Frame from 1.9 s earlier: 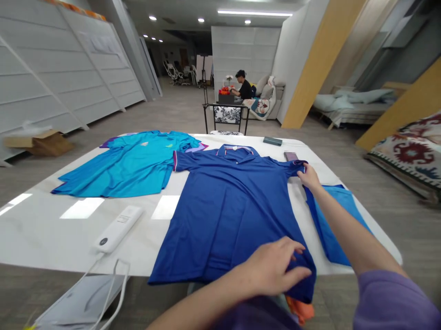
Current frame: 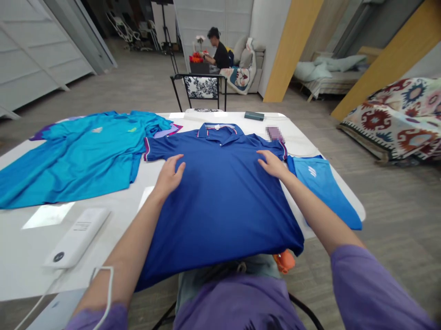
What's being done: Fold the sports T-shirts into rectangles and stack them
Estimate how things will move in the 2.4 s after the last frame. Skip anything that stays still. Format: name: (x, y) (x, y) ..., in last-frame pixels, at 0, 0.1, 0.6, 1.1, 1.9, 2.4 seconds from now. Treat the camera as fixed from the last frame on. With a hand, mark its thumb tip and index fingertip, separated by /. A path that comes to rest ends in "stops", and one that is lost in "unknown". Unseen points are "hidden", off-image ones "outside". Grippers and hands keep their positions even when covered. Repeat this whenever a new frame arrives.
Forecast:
left hand: (183, 166)/(182, 158) (185, 159)/(180, 152) (182, 164)/(171, 156) (181, 147)/(175, 141) (180, 164)/(170, 156) (170, 220)/(162, 202)
right hand: (259, 161)/(257, 153) (256, 157)/(260, 148) (255, 148)/(260, 144) (245, 143)/(252, 137) (240, 164)/(246, 152) (256, 200)/(259, 183)

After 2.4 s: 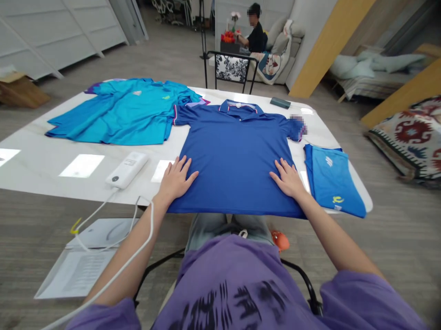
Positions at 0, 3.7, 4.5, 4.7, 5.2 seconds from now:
navy blue polo shirt: (236, 156) (233, 139) (248, 155) (249, 157) (241, 146)
left hand: (197, 172)/(191, 159) (173, 197)/(167, 208) (246, 216)/(247, 208) (232, 184)/(238, 172) (228, 191)/(232, 166)
right hand: (271, 174)/(276, 161) (178, 109)/(182, 110) (261, 118)/(266, 115) (254, 115)/(256, 112) (225, 103)/(226, 102)

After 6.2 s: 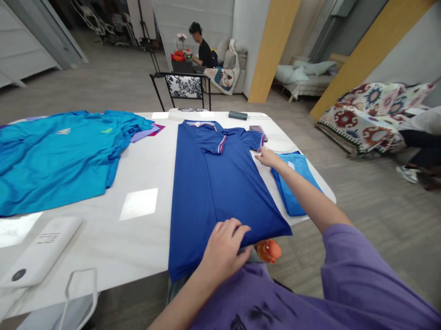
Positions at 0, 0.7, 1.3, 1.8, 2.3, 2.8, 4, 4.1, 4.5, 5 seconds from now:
navy blue polo shirt: (217, 188) (222, 186) (220, 186) (211, 180) (201, 187) (204, 184) (202, 190) (202, 191) (210, 236) (200, 167)
left hand: (247, 245)/(248, 229) (275, 231)/(284, 223) (274, 229)/(275, 227) (249, 211)/(245, 220) (212, 259)/(208, 270) (203, 235)/(206, 226) (169, 270)/(189, 258) (169, 273)/(188, 261) outside (170, 129)/(168, 129)
right hand: (256, 157)/(257, 154) (254, 146)/(257, 147) (255, 137)/(257, 132) unknown

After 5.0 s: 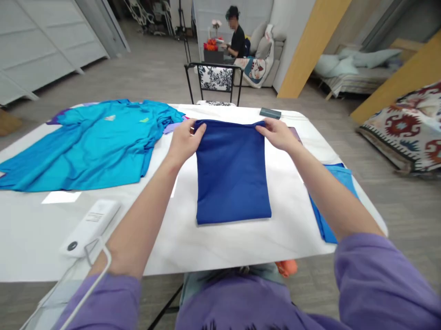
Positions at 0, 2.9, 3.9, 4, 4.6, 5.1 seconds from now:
navy blue polo shirt: (232, 171) (343, 195) stops
turquoise T-shirt with green logo: (90, 147) (90, 147) (118, 165) (124, 169) (137, 172) (226, 186)
left hand: (207, 127)/(204, 126) (138, 184)/(132, 178) (144, 220)/(148, 222) (147, 224)/(152, 227) (179, 231)/(181, 235) (288, 270)/(281, 253)

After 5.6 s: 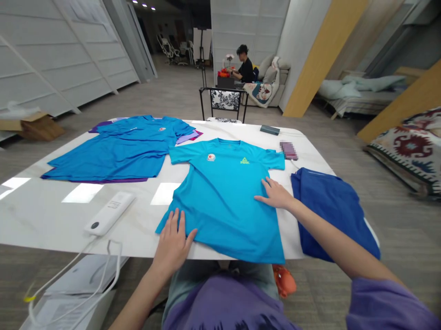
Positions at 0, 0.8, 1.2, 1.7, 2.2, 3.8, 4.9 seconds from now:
turquoise T-shirt with green logo: (227, 194) (224, 197) (225, 187) (220, 187) (220, 195) (217, 184) (229, 183)
left hand: (196, 231)/(187, 210) (199, 145)/(191, 147) (194, 158)/(188, 153) (170, 231)/(171, 227) (174, 224)/(176, 221) (161, 233)/(158, 237) (225, 243)/(225, 241)
right hand: (255, 196)/(260, 180) (259, 155)/(268, 150) (252, 149)/(257, 142) (266, 245)/(259, 231) (268, 226)/(264, 221) (162, 155)/(170, 150) unknown

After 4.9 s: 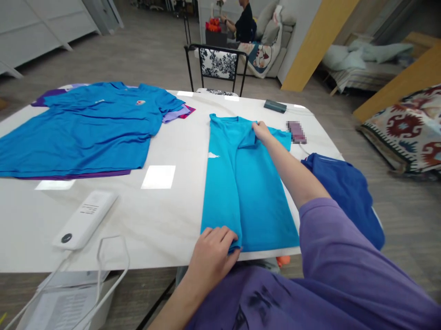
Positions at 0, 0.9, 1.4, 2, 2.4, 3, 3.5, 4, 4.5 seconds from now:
left hand: (237, 247)/(237, 246) (230, 229)/(233, 201) (232, 230)/(231, 202) (233, 232)/(231, 202) (234, 234)/(231, 203) (233, 231)/(231, 204) (234, 232)/(231, 205) (230, 241)/(230, 209) (231, 245)/(229, 209)

